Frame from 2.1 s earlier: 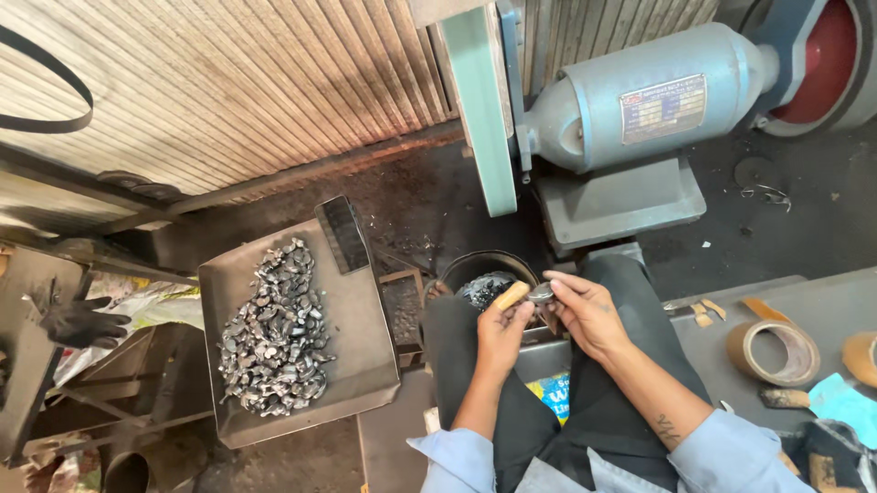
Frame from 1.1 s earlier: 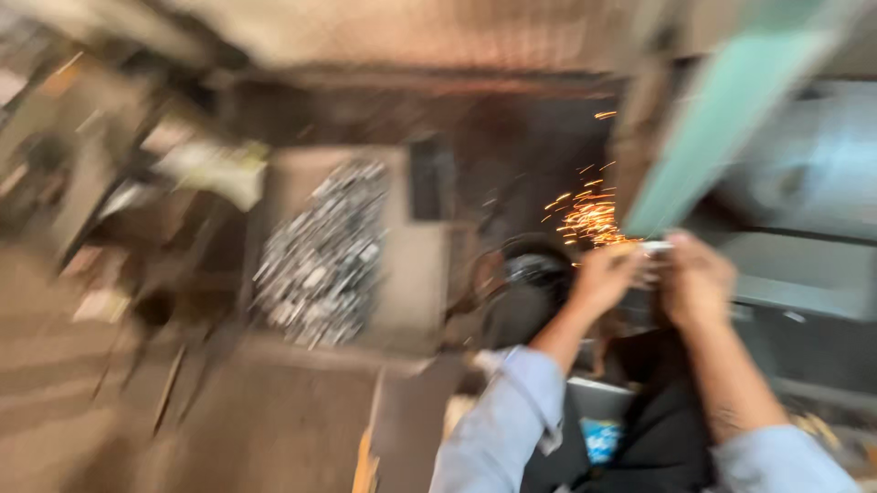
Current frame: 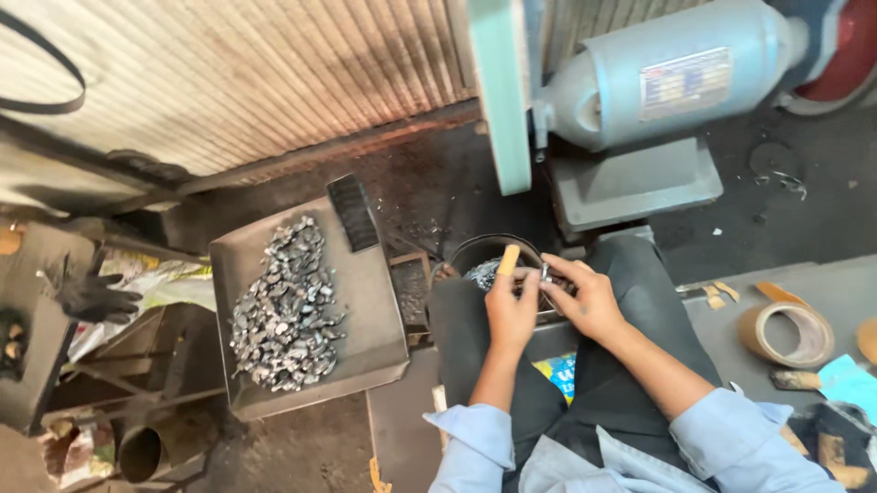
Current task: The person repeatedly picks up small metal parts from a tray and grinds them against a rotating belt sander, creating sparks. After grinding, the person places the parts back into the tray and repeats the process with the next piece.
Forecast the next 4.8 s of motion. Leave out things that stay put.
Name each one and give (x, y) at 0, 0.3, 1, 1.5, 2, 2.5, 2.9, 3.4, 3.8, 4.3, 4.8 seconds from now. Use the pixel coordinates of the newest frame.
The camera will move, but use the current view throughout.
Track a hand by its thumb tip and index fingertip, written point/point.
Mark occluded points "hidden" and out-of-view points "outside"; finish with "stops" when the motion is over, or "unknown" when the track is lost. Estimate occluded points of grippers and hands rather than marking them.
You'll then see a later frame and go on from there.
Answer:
small shiny metal part: (544, 274) (551, 271) (540, 198) (542, 207) hidden hidden hidden hidden hidden hidden hidden
small shiny metal part: hidden hidden hidden hidden (403, 274) (560, 262) (553, 227) (545, 196) hidden hidden hidden
left hand: (533, 276)/(516, 254) (550, 282)/(544, 267) (533, 205)/(542, 206) (485, 232)/(474, 227) (409, 278)/(394, 272) (561, 278)/(546, 252) (543, 241)/(546, 228) (539, 201)/(547, 199) (395, 269)/(395, 258) (321, 292)/(314, 282) (526, 282)/(516, 270)
right hand: (545, 286)/(546, 253) (567, 264)/(557, 253) (551, 185)/(549, 188) (574, 199)/(575, 187) (506, 308)/(499, 279) (572, 256)/(566, 239) (570, 216)/(562, 211) (561, 185)/(554, 184) (577, 231)/(574, 213) (534, 340)/(523, 309) (533, 295)/(528, 264)

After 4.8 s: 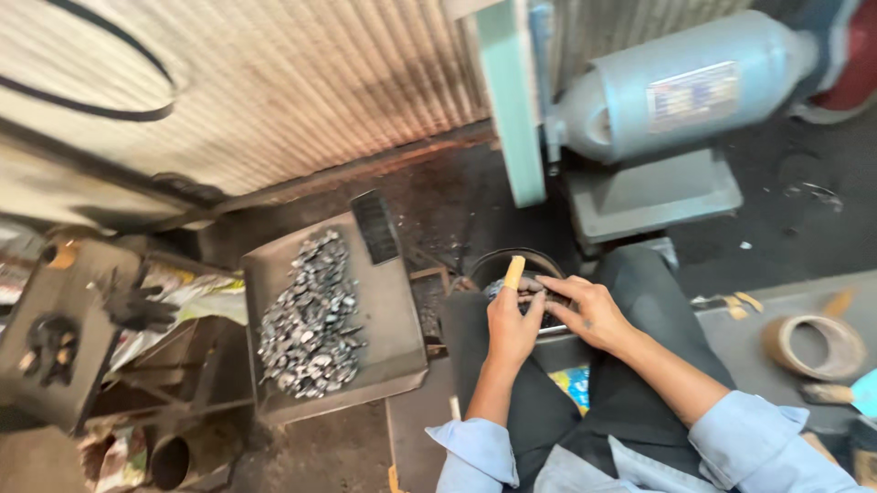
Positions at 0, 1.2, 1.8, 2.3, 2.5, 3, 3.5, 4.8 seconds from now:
small shiny metal part: (529, 289) (563, 206) hidden hidden hidden hidden hidden hidden
small shiny metal part: hidden hidden hidden (541, 279) (570, 275) (566, 236) (559, 211) hidden
left hand: (541, 292)/(531, 281) (555, 210)/(566, 207) (363, 313)/(361, 309) (548, 279)/(537, 259) (557, 284)/(545, 264) (555, 246)/(558, 238) (550, 217)/(559, 217) (562, 289)/(561, 276)
right hand: (548, 306)/(543, 276) (580, 196)/(571, 194) (564, 309)/(556, 291) (556, 297)/(548, 266) (577, 277)/(570, 261) (585, 228)/(577, 225) (571, 196)/(568, 196) (588, 279)/(576, 270)

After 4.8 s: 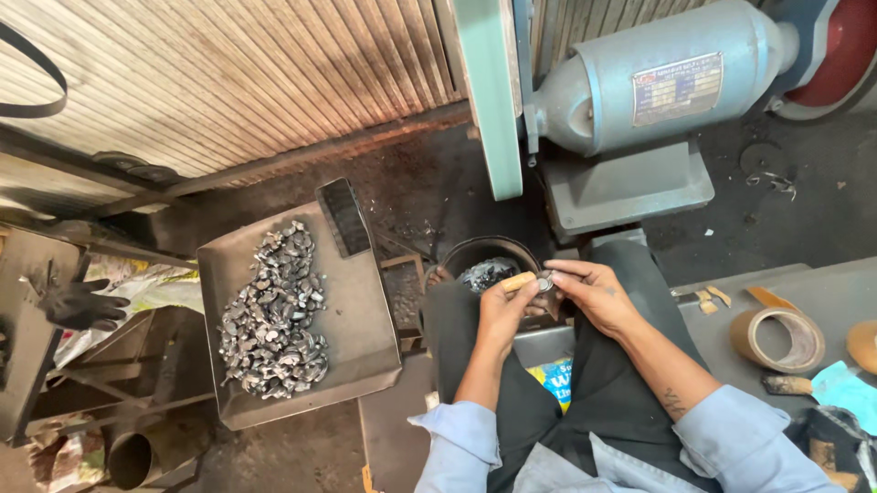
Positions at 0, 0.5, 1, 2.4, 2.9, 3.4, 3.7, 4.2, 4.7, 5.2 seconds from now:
small shiny metal part: (544, 282) (537, 202) (542, 198) hidden hidden hidden hidden hidden hidden hidden
small shiny metal part: hidden hidden hidden (547, 249) (536, 199) hidden hidden hidden hidden hidden
small shiny metal part: hidden hidden hidden hidden hidden hidden hidden (538, 277) (545, 219) (541, 197)
left hand: (534, 285)/(533, 271) (530, 214)/(538, 211) (515, 215)/(510, 206) (536, 254)/(532, 240) (528, 205)/(539, 203) (425, 264)/(419, 256) (319, 319)/(312, 308) (542, 289)/(522, 258) (539, 232)/(542, 221) (533, 201)/(544, 199)
right hand: (558, 275)/(547, 265) (551, 195)/(543, 189) (561, 201)/(558, 195) (565, 238)/(553, 231) (550, 188)/(542, 187) (577, 220)/(579, 204) (537, 301)/(529, 279) (555, 268)/(541, 263) (566, 212)/(556, 207) (561, 189)/(556, 188)

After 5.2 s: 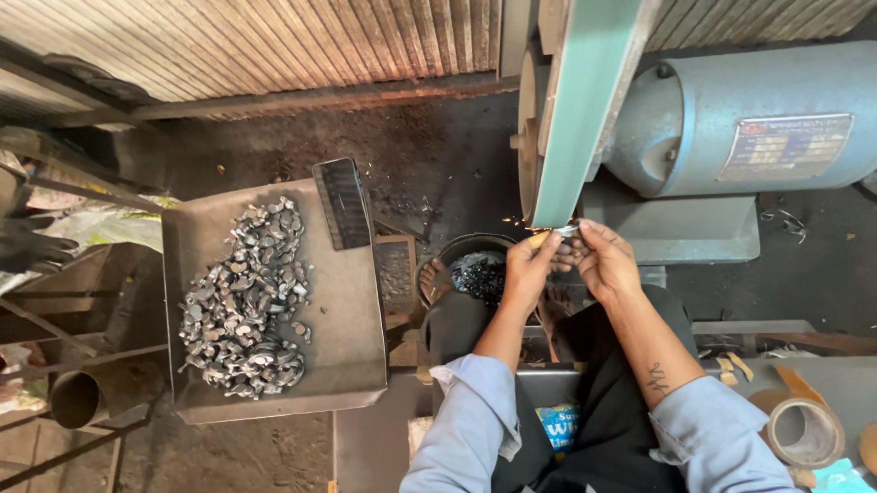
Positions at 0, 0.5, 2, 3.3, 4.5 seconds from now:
small shiny metal part: hidden hidden hidden (446, 311) (573, 232)
left hand: (556, 237)/(568, 236) (485, 268)/(484, 257) (555, 237)/(566, 236) (448, 322)/(438, 297) (565, 237)/(572, 232)
right hand: (588, 226)/(582, 223) (600, 253)/(595, 238) (583, 220)/(574, 215) (522, 346)/(510, 323) (593, 223)/(586, 221)

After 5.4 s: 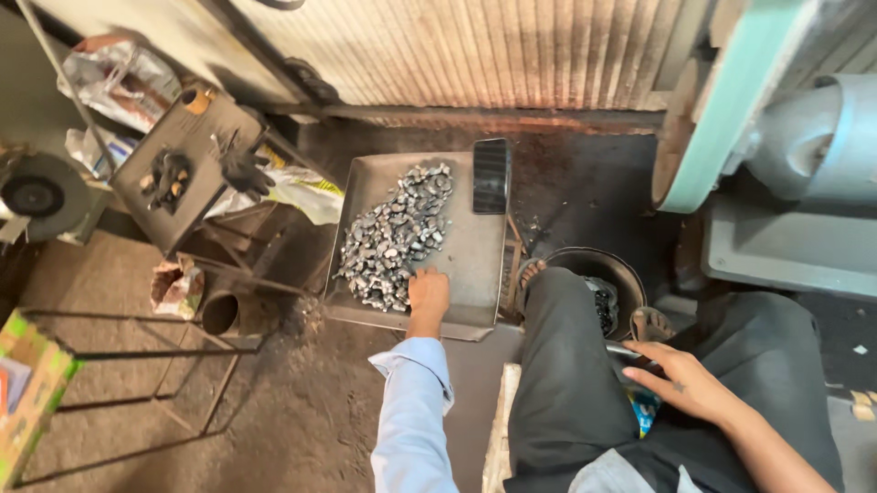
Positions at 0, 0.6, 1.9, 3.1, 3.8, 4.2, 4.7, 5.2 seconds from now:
small shiny metal part: hidden (458, 260) (695, 229) hidden hidden hidden hidden hidden
small shiny metal part: hidden hidden hidden (694, 311) (693, 232) (701, 227) hidden hidden
left hand: (438, 281)/(438, 278) (467, 263)/(462, 248) (689, 232)/(700, 234) (681, 319)/(675, 287) (681, 237)/(690, 239) (687, 231)/(688, 228) (419, 298)/(420, 293) (433, 286)/(436, 273)
right hand: (631, 375)/(626, 342) (617, 370)/(615, 340) (717, 222)/(704, 218) (698, 310)/(698, 289) (715, 224)/(710, 220) (722, 229)/(715, 226) (639, 344)/(634, 317) (621, 369)/(617, 339)

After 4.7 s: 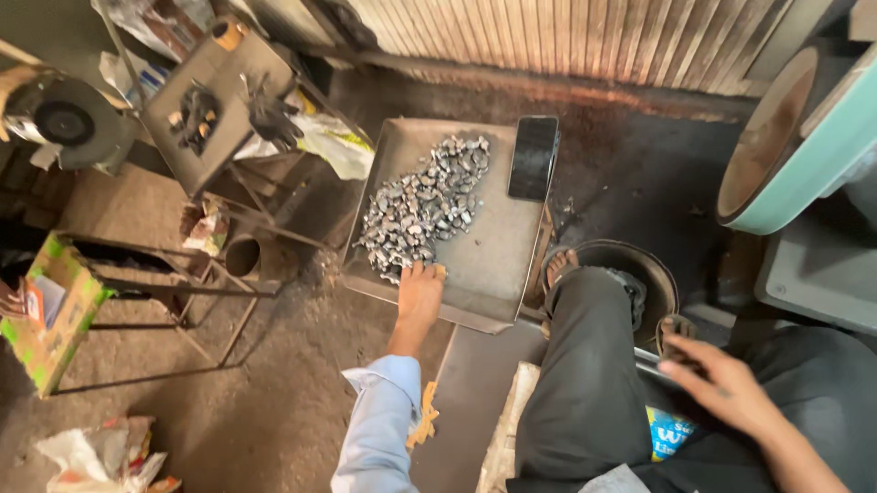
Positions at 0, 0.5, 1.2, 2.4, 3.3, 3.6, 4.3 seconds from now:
small shiny metal part: hidden hidden hidden hidden (751, 292) (760, 250) hidden
left hand: (437, 282)/(439, 276) (454, 271)/(459, 257) (736, 309)/(743, 299) (449, 274)/(452, 267) (734, 293)/(742, 288) (746, 250)/(758, 254) (524, 251)/(520, 243)
right hand: (672, 369)/(671, 338) (649, 395)/(648, 360) (790, 307)/(776, 292) (683, 365)/(681, 337) (785, 290)/(775, 280) (791, 240)/(784, 235) (758, 320)/(754, 306)

